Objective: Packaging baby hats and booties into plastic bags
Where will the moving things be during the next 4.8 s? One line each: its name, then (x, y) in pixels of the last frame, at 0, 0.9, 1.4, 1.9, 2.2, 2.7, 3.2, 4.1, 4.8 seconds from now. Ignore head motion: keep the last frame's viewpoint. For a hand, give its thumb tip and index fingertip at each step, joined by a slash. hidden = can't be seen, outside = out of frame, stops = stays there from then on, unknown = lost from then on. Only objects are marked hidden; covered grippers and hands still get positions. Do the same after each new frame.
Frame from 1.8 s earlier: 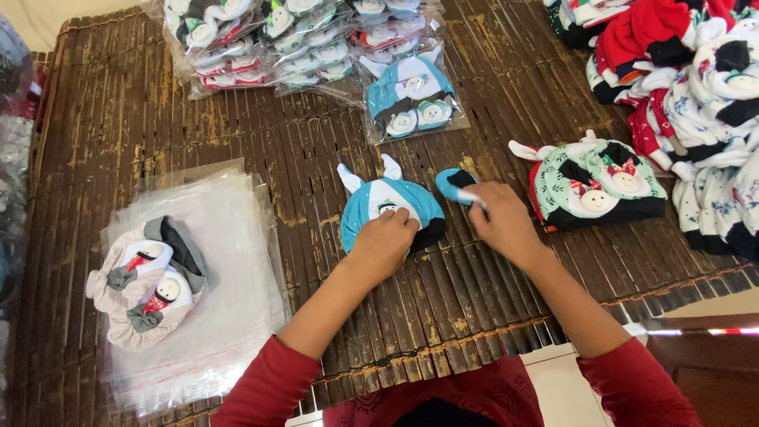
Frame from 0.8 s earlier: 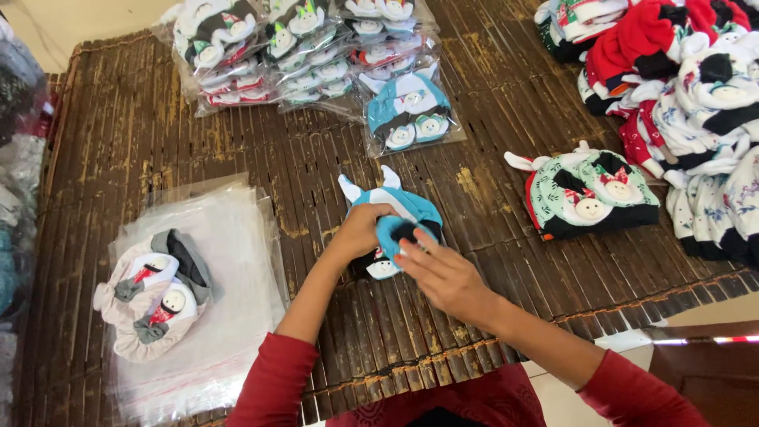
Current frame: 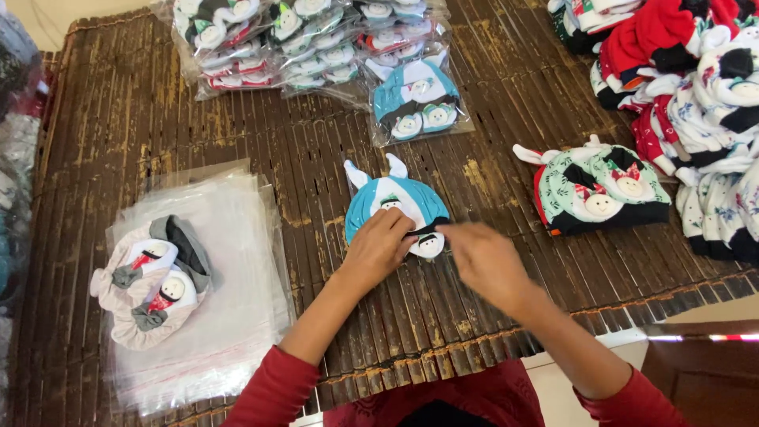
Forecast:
left hand: (410, 240)/(409, 229) (416, 247)/(421, 229) (376, 255)/(379, 237) (369, 256)/(377, 236) (359, 260)/(374, 248) (376, 246)/(374, 238) (384, 250)/(383, 245) (379, 238)/(390, 233) (260, 255)/(257, 235)
right hand: (458, 245)/(440, 232) (433, 244)/(433, 237) (408, 242)/(405, 244) (391, 256)/(391, 243) (392, 257)/(395, 251) (426, 210)/(418, 210) (427, 241)/(424, 237) (424, 226)/(412, 228) (442, 216)/(425, 210)

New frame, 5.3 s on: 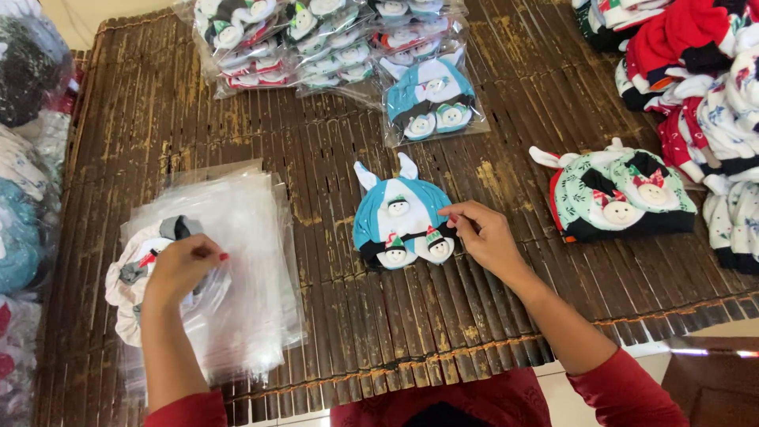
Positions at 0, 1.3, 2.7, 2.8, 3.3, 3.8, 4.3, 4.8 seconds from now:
blue and white baby hat: (401, 213) (401, 213) (481, 242) (444, 254) (433, 258) (431, 253) stops
blue bootie with snowman face: (395, 253) (395, 253) (496, 308) (471, 312) (450, 304) (448, 303) (447, 304) (442, 304)
blue bootie with snowman face: (434, 246) (434, 246) (541, 289) (504, 283) (491, 261) (486, 257) (483, 257) (486, 263)
clear plastic bag: (235, 282) (371, 184) (367, 197) (363, 193) (368, 192) (352, 188) (355, 197) (363, 190)
left hand: (221, 264)/(223, 257) (372, 228)/(377, 229) (403, 242)/(412, 240) (409, 242)/(416, 235) (400, 232)/(401, 224) (403, 216)/(397, 223) (411, 210)/(416, 181) (414, 234)/(418, 199)
right hand: (457, 217)/(441, 212) (439, 200)/(459, 199) (507, 261)/(499, 211) (462, 260)/(452, 212) (410, 271)/(394, 234) (404, 267)/(397, 244) (402, 280)/(405, 260) (407, 277)/(402, 230)

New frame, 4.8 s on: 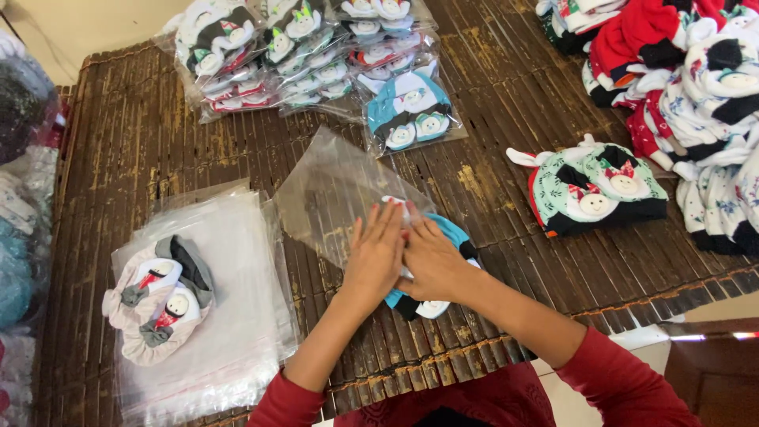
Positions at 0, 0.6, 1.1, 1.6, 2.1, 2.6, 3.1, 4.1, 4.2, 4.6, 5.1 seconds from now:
blue and white baby hat: (417, 255) (417, 254) (418, 252) (418, 250) (416, 250) (410, 238) (415, 233) (374, 210) (374, 207) (386, 224) (389, 227)
blue bootie with snowman face: (432, 307) (428, 301) (433, 302) (432, 300) (432, 299) (417, 291) (439, 279) (375, 252) (374, 249) (387, 272) hidden
blue bootie with snowman face: (472, 263) (469, 273) (466, 283) (465, 282) (462, 281) (448, 270) (465, 253) (407, 242) (405, 240) (421, 261) hidden
clear plastic bag: (346, 199) (343, 188) (351, 197) (354, 196) (350, 195) (366, 200) (372, 202) (360, 192) (360, 192) (371, 209) (375, 213)
left hand: (400, 240)/(401, 205) (404, 232)/(407, 204) (407, 241)/(408, 211) (406, 245)/(409, 218) (406, 244)/(409, 217) (416, 252)/(424, 220) (437, 292)/(409, 222) (372, 268)/(360, 231) (369, 262)/(358, 233) (368, 277)/(364, 278) (396, 272)/(410, 241)
right hand: (397, 282)/(388, 236) (392, 269)/(393, 248) (449, 245)/(446, 231) (442, 251)/(452, 231) (426, 255)/(433, 234) (431, 243)/(429, 224) (447, 231)/(461, 211) (427, 222)/(416, 205) (423, 221)/(423, 212) (440, 236)/(441, 230) (408, 304)/(404, 276)

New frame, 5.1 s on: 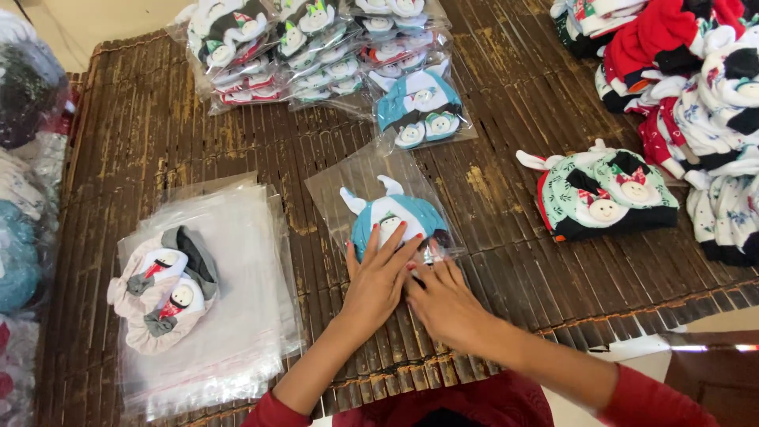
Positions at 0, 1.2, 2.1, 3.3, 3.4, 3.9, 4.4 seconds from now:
blue and white baby hat: (397, 225) (367, 191) (378, 190) (410, 87) (415, 90) (417, 94) (414, 82)
blue bootie with snowman face: hidden (363, 230) (367, 220) (406, 133) (413, 129) (407, 131) (403, 120)
blue bootie with snowman face: hidden (396, 220) (401, 212) (437, 123) (442, 120) (439, 126) (434, 114)
clear plastic bag: (383, 211) (377, 213) (382, 198) (413, 102) (417, 103) (418, 104) (419, 91)
left hand: (403, 270)/(418, 239) (336, 256)/(312, 234) (342, 248)/(331, 226) (389, 132)/(367, 115) (399, 129)/(378, 113) (389, 128)/(369, 129) (385, 143)/(364, 137)
right hand: (413, 302)/(410, 274) (449, 247)/(445, 256) (447, 204)/(443, 207) (459, 92)/(459, 82) (460, 91)/(461, 83) (463, 104)/(470, 98) (514, 102)/(494, 82)

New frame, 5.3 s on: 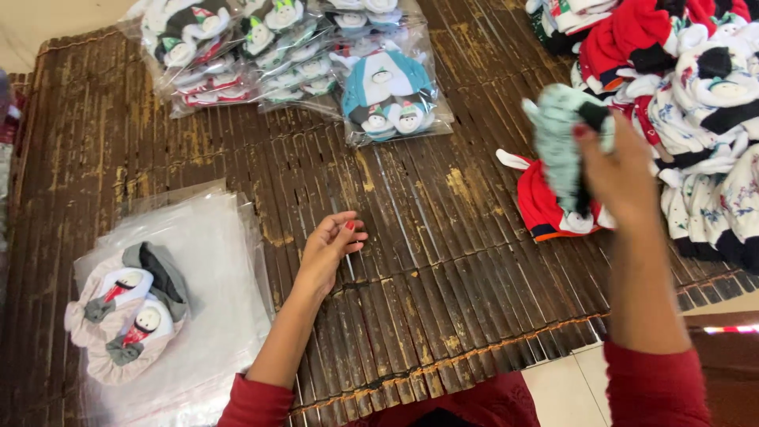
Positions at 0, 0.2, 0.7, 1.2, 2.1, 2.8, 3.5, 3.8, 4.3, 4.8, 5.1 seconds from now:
mint green patterned baby hat: (567, 145) (398, 202) (397, 234) (383, 235) (385, 233) (383, 231) (389, 226) (385, 228) stops
mint green bootie with red bow: hidden hidden (387, 249) (375, 250) (374, 250) (394, 236) (380, 270) stops
mint green bootie with red bow: hidden hidden (415, 229) (403, 235) (459, 204) stops
left hand: (350, 227)/(355, 215) (327, 213)/(345, 208) (365, 243)/(350, 202) (356, 240)/(345, 199) (337, 220)/(322, 201) (369, 251)/(369, 249) (372, 252)/(371, 247) (364, 268)/(369, 249) (357, 266)/(369, 246) (360, 270)/(381, 255) (374, 278)/(366, 270)
right hand: (583, 134)/(581, 119) (416, 225)/(403, 202) (413, 218)/(421, 205) (407, 226)/(408, 209) (387, 271)/(371, 252) (393, 248)/(387, 232) (377, 291)/(372, 276) (397, 259)/(390, 254) (387, 276)/(386, 255) (396, 262)/(391, 272) (394, 254)/(386, 260)

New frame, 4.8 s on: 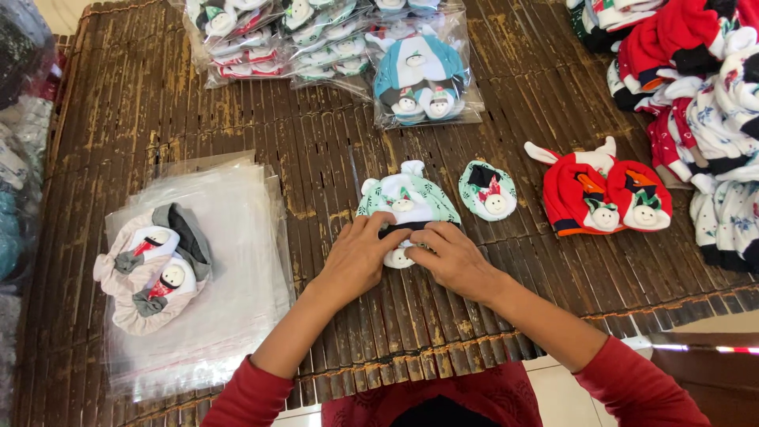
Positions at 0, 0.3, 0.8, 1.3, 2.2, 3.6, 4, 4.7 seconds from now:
mint green patterned baby hat: (407, 208) (406, 205) (404, 208) (406, 209) (400, 202) (408, 188) (411, 188) (412, 183)
mint green bootie with red bow: (398, 253) (403, 254) (402, 252) (399, 251) (408, 249) hidden (403, 226) (404, 219)
mint green bootie with red bow: (487, 191) (487, 191) (487, 191) (487, 191) (482, 186) (427, 223) (427, 222) (424, 216)
left hand: (381, 250)/(403, 237) (394, 259)/(387, 250) (387, 250)/(388, 229) (388, 244)/(396, 239) (407, 223)/(418, 214) (420, 212)/(424, 205) (399, 230)/(399, 229) (396, 221)/(400, 210)
right hand: (419, 244)/(414, 254) (416, 236)/(408, 242) (422, 227)/(411, 221) (421, 262)/(420, 251) (495, 185)/(485, 177) (435, 229)/(427, 211) (441, 223)/(425, 206) (440, 222)/(425, 203)

